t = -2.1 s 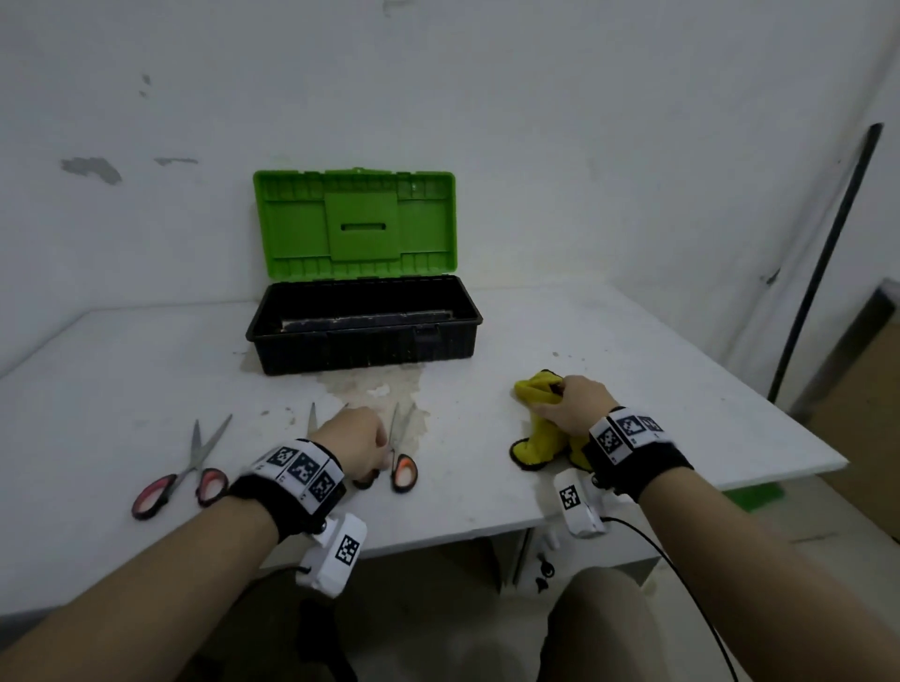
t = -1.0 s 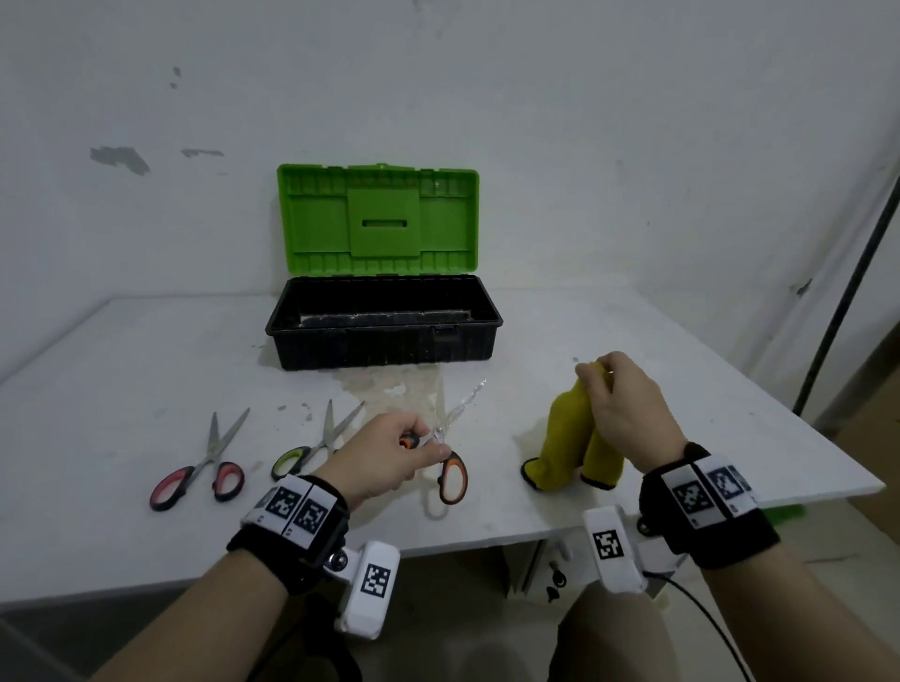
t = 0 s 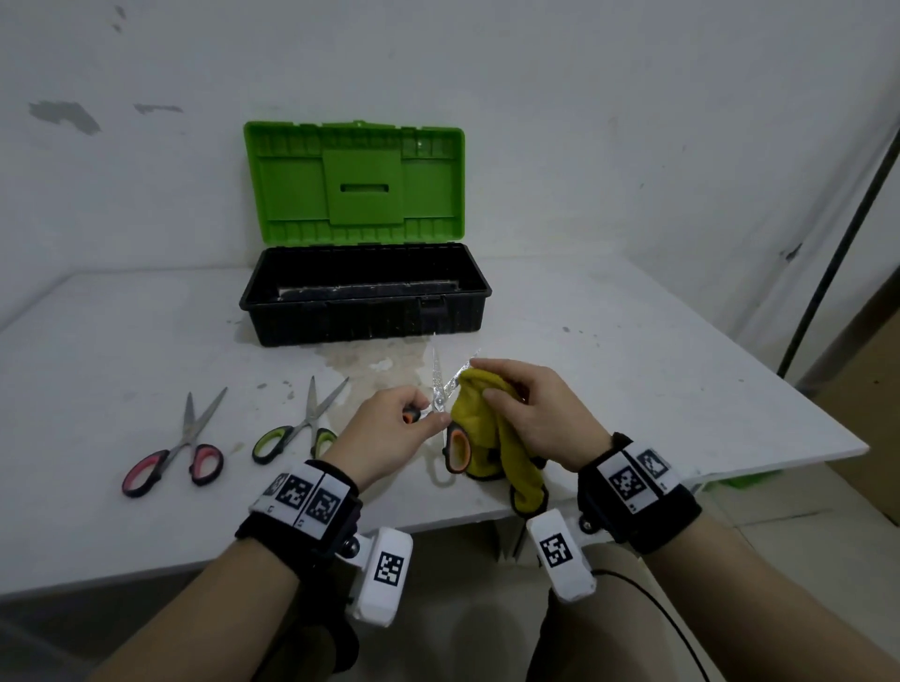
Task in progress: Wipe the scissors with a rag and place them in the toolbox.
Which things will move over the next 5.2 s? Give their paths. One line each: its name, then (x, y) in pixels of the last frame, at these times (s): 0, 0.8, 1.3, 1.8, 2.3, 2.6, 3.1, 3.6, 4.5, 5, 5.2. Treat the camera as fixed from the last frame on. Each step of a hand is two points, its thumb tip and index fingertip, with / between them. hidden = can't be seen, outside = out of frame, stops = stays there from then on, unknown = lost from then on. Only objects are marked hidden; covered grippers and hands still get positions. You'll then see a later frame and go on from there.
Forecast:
orange-handled scissors: (442, 408) (459, 407) (462, 408) (456, 402) (458, 401) (465, 403) (467, 400) (474, 399) (467, 391) (447, 389) (446, 389)
yellow rag: (495, 439) (504, 431) (504, 443) (503, 444) (520, 410) (512, 437) (518, 438) (522, 431) (517, 434) (500, 435) (495, 435)
left hand: (450, 410)/(429, 422) (469, 413)/(444, 421) (474, 410)/(449, 418) (467, 407)/(443, 417) (467, 410)/(444, 419) (473, 412)/(452, 421) (474, 405)/(454, 416) (483, 407)/(461, 417) (452, 396)/(450, 383) (453, 381)/(452, 378) (458, 388)/(456, 383)
right hand: (487, 388)/(473, 363) (489, 368)/(486, 361) (480, 399)/(466, 388) (478, 387)/(467, 381) (517, 338)/(510, 348) (499, 358)/(501, 358) (488, 377)/(490, 363) (503, 369)/(501, 362) (499, 375)/(494, 369) (482, 383)/(479, 374) (477, 387)/(474, 377)

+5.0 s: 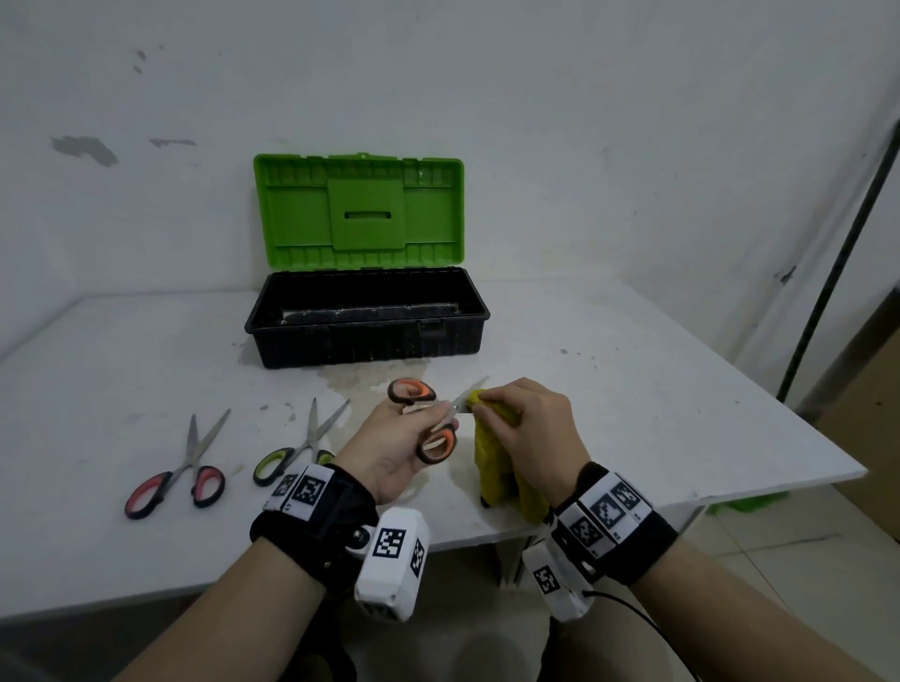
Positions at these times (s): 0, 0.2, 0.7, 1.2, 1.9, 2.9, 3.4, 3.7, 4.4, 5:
orange-handled scissors: (444, 412) (444, 411) (431, 419) (434, 404) (446, 412) (444, 415) (445, 414) (447, 411) (421, 416) (422, 418)
yellow rag: (496, 457) (492, 458) (489, 456) (474, 464) (491, 456) (502, 450) (493, 459) (489, 459) (510, 440) (472, 489)
left hand: (450, 403)/(449, 401) (455, 411)/(454, 406) (429, 405)/(431, 405) (436, 396)/(441, 412) (441, 397)/(444, 414) (436, 400)/(439, 414) (439, 400)/(443, 412) (441, 396)/(446, 411) (389, 386)/(404, 400) (396, 393)/(416, 405)
right hand: (479, 406)/(476, 397) (474, 410)/(471, 400) (473, 407)/(469, 392) (451, 412)/(458, 396) (477, 388)/(476, 383) (504, 375)/(501, 374) (484, 391)/(479, 388) (476, 399)/(471, 395) (525, 361)/(519, 358) (445, 420)/(436, 402)

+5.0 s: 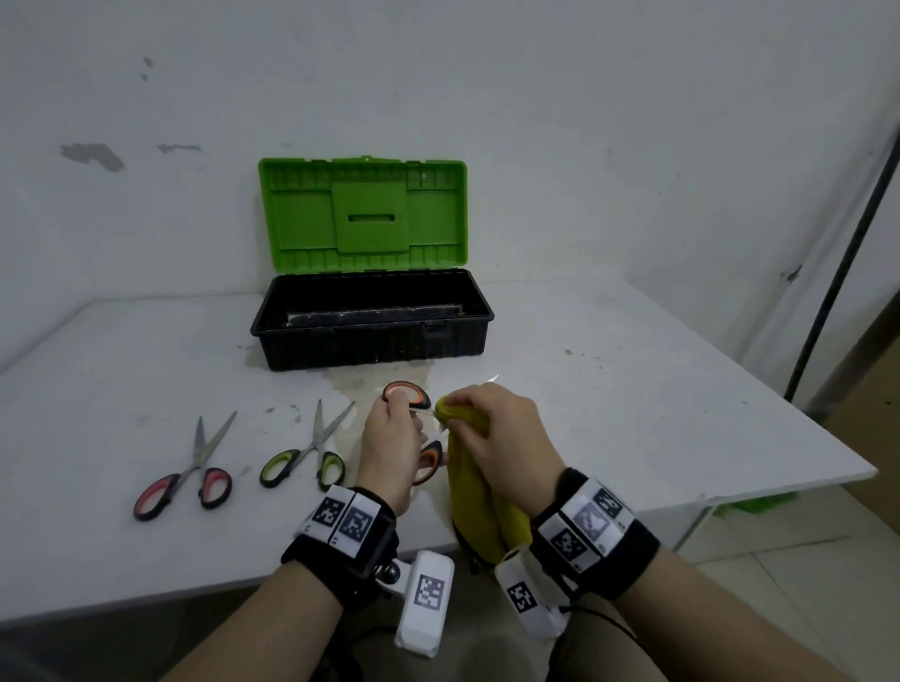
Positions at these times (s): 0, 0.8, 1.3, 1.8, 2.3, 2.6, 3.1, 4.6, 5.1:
orange-handled scissors: (427, 419) (433, 423) (440, 421) (448, 425) (436, 416) (435, 415) (437, 408) (432, 397) (440, 410)
yellow rag: (478, 489) (479, 489) (485, 491) (496, 484) (490, 494) (499, 488) (502, 472) (521, 486) (515, 481)
left hand: (401, 394)/(421, 406) (403, 377)/(426, 398) (404, 377)/(424, 397) (412, 382)/(429, 403) (407, 374)/(427, 389) (394, 374)/(414, 391) (453, 405)/(446, 421) (428, 392)/(437, 404) (439, 409)/(440, 430)
right hand: (451, 420)/(442, 403) (450, 412)/(441, 405) (465, 409)/(455, 406) (473, 402)/(462, 397) (455, 420)/(447, 414) (467, 410)/(458, 406) (485, 398)/(476, 387) (497, 413)/(486, 403) (502, 411)/(498, 406)

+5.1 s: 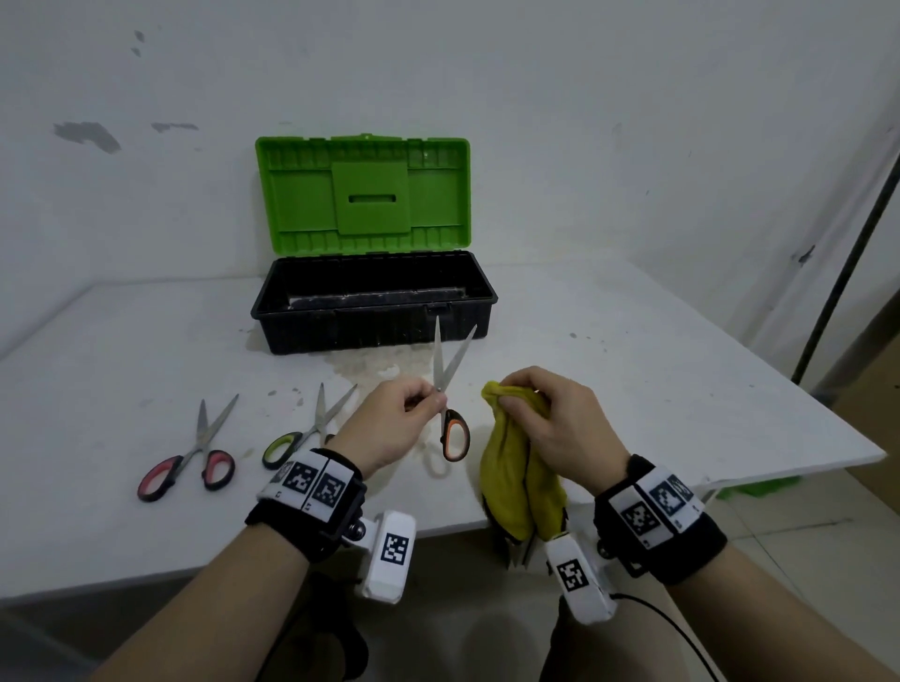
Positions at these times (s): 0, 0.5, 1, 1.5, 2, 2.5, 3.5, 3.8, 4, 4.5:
orange-handled scissors: (442, 392) (438, 399) (454, 416) (461, 416) (468, 417) (468, 419) (472, 413) (474, 419) (465, 431) (451, 436)
yellow rag: (517, 464) (509, 462) (503, 477) (508, 476) (518, 464) (529, 450) (541, 445) (537, 445) (539, 448) (517, 467)
left hand: (441, 392)/(442, 413) (445, 400)/(426, 419) (455, 409)/(447, 429) (462, 414)/(450, 435) (470, 412)/(460, 435) (469, 420)/(463, 444) (472, 411)/(462, 434) (476, 421)/(463, 441) (461, 428)/(455, 442) (457, 423)/(452, 435)
right hand: (504, 393)/(500, 389) (495, 401)/(492, 391) (464, 409)/(461, 394) (470, 408)/(464, 400) (478, 394)/(480, 393) (501, 372)/(507, 371) (509, 380)/(503, 374) (511, 377)/(507, 376) (508, 381)/(506, 377) (468, 416)/(457, 410)

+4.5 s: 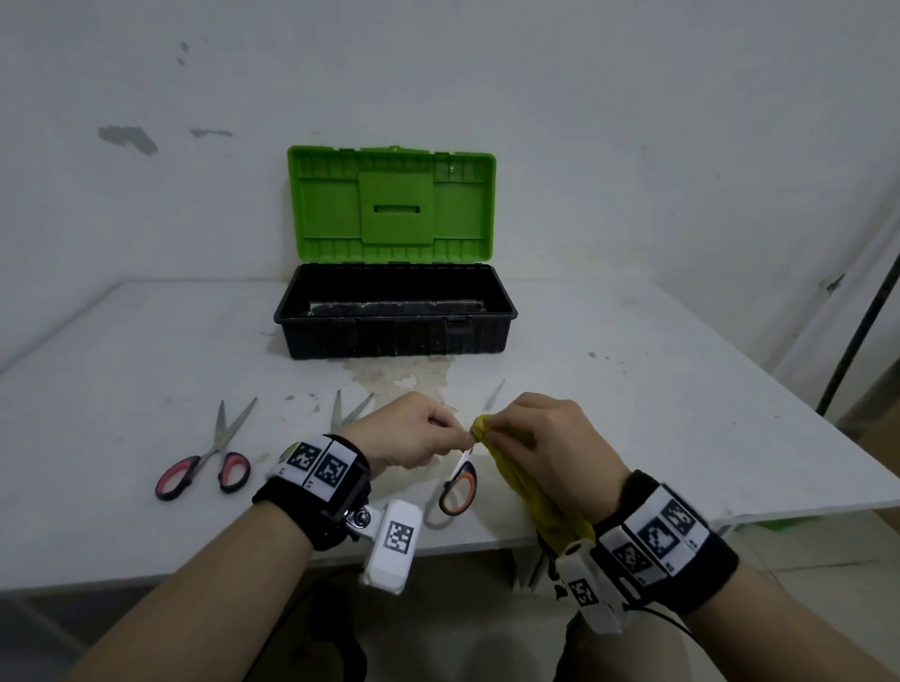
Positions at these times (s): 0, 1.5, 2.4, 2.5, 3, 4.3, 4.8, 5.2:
orange-handled scissors: (467, 453) (478, 456) (489, 459) (482, 444) (486, 442) (492, 435) (492, 428) (489, 435)
yellow rag: (534, 489) (558, 493) (557, 458) (563, 459) (539, 520) (544, 518) (558, 510) (554, 519)
left hand: (474, 440)/(469, 452) (476, 453)/(473, 463) (490, 457)/(484, 470) (477, 445)/(475, 460) (462, 429)/(461, 431) (471, 430)/(473, 428) (480, 419)/(488, 437) (480, 422)/(486, 444)
right hand: (487, 434)/(475, 427) (508, 425)/(496, 425) (533, 376)/(527, 381) (531, 388)/(525, 391) (501, 434)/(495, 438) (491, 438)/(488, 439) (508, 432)/(503, 431) (499, 447)/(494, 447)

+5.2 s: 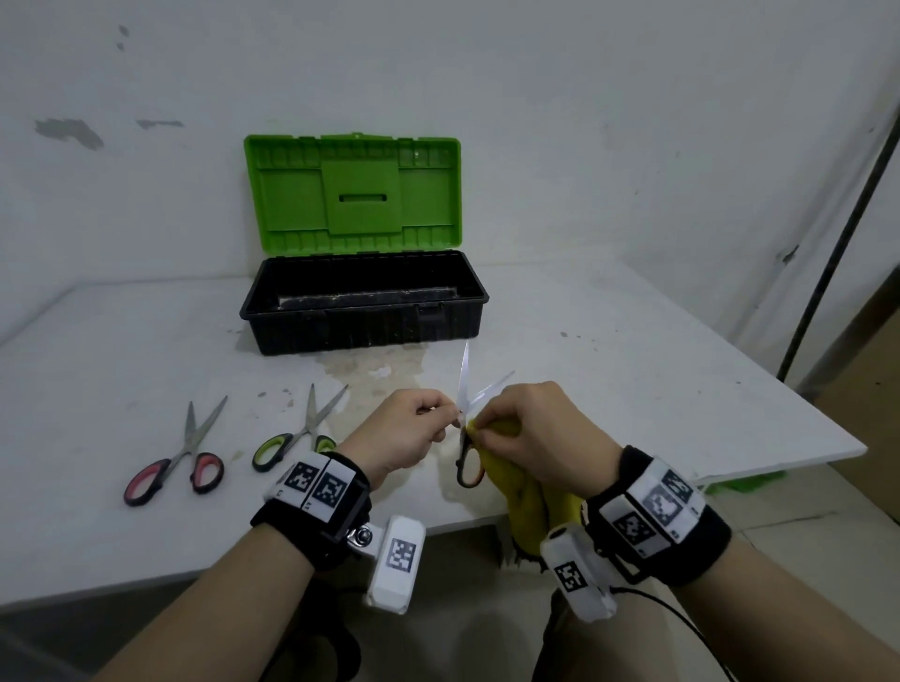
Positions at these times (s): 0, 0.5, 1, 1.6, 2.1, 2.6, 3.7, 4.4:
orange-handled scissors: (464, 416) (454, 377) (461, 367) (461, 340) (450, 346) (434, 314) hidden hidden
yellow rag: (529, 492) (563, 438) (553, 418) stops
left hand: (454, 405)/(461, 426) (439, 375)/(450, 393) (448, 364)/(457, 382) (417, 358)/(429, 364) (427, 369)/(431, 371) (418, 334)/(422, 336) (266, 268)/(271, 295) (274, 290)/(257, 289)
right hand: (472, 427)/(468, 427) (542, 363)/(542, 366) (524, 357)/(525, 351) (487, 361)/(484, 372) (468, 355)/(473, 355) (423, 328)/(447, 350) (397, 302)/(402, 302) (399, 284)/(418, 294)

